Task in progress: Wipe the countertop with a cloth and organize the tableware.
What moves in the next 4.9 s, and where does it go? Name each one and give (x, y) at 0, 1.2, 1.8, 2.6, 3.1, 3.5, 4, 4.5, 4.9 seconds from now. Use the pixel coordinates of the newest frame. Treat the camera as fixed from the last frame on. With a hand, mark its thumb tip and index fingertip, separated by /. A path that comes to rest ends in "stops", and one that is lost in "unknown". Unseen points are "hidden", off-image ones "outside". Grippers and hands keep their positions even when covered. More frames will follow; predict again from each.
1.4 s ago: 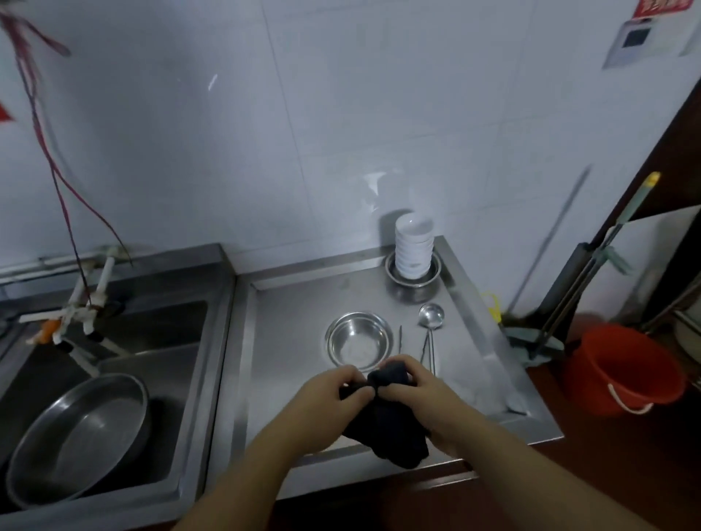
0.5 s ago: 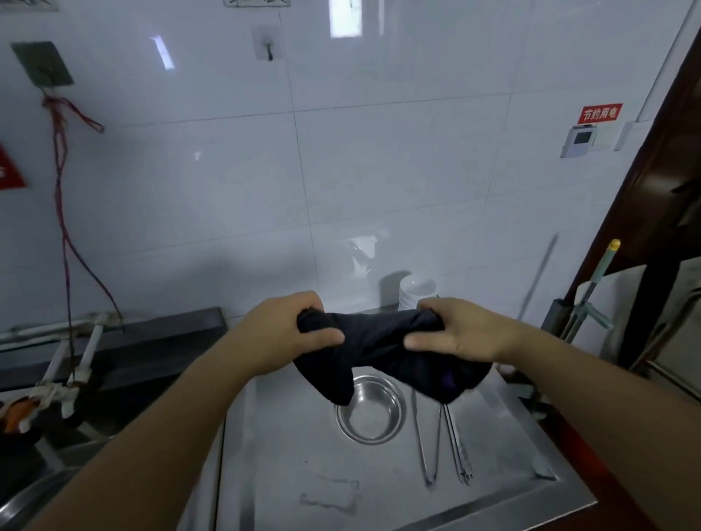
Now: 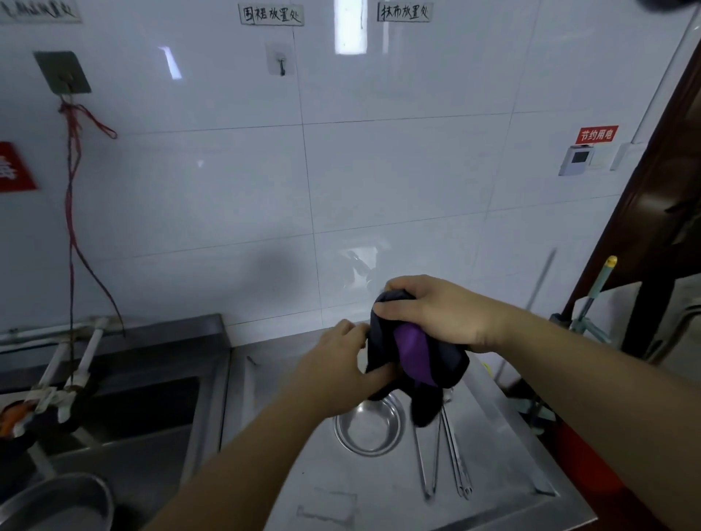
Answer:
dark cloth: (416, 356) (388, 314) (389, 300) (452, 358) (493, 424) outside outside outside outside
left hand: (401, 368)/(386, 355) (302, 276)/(307, 284) (304, 283)/(294, 282) (371, 331)/(382, 332) (430, 419)/(442, 414) (445, 527)/(457, 525) (418, 515)/(416, 523) outside/(442, 524) outside/(442, 518)
right hand: (374, 305)/(378, 316) (467, 276)/(483, 267) (511, 247)/(500, 254) (550, 301)/(542, 312) (562, 371)/(563, 380) (578, 479)/(581, 491) (535, 471)/(544, 481) (533, 515)/(522, 505) (527, 494)/(521, 489)

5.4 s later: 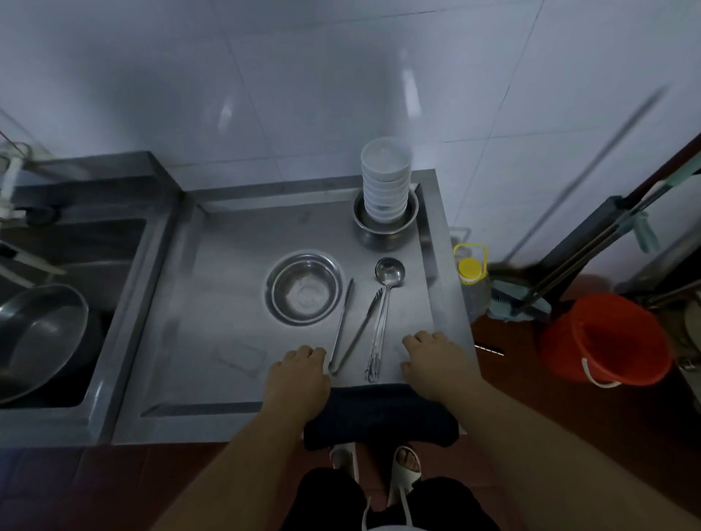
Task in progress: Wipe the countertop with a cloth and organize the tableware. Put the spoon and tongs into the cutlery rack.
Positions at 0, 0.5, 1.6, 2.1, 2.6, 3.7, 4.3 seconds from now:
metal tongs: (354, 325) (354, 325) (344, 322) (321, 331) (300, 326) (177, 468) outside
nested steel ladles: (382, 312) (382, 312) (383, 304) (386, 306) (384, 307) (260, 354) outside
left hand: (322, 371)/(320, 355) (324, 342)/(319, 329) (348, 328)/(328, 318) (327, 336)/(307, 330) (299, 333)/(283, 327) (193, 467)/(167, 499) outside
right hand: (404, 359)/(409, 344) (378, 327)/(389, 319) (376, 311)/(390, 314) (385, 314)/(392, 318) (384, 319)/(390, 324) (284, 349)/(294, 355) outside

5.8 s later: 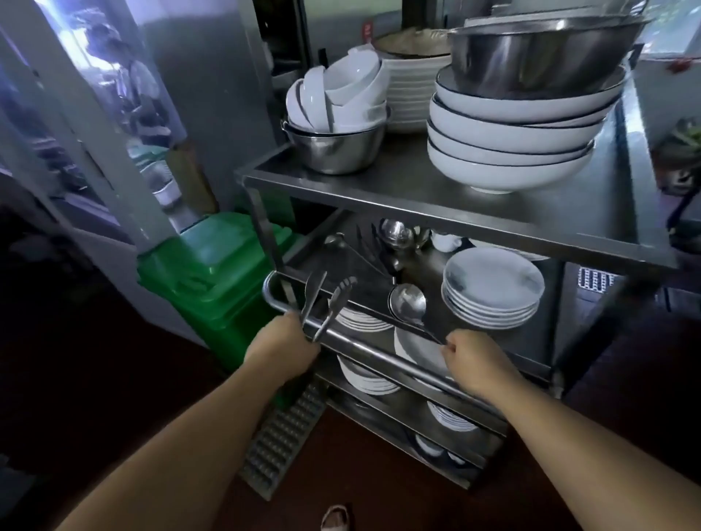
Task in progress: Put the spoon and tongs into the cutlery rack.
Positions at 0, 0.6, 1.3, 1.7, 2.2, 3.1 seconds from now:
metal tongs: (313, 323) (335, 259) (343, 268) (340, 269) (329, 262) (323, 262)
nested steel ladles: (432, 332) (409, 289) (411, 291) (389, 282) (374, 272) (377, 280)
left hand: (317, 341)/(303, 338) (322, 270)/(322, 257) (323, 263)/(340, 256) (323, 272)/(343, 256) (314, 265)/(327, 247) (307, 274)/(320, 257)
right hand: (445, 348)/(460, 361) (415, 305)/(418, 315) (415, 305)/(412, 313) (394, 293)/(394, 301) (382, 280)/(384, 283) (381, 287)/(384, 286)

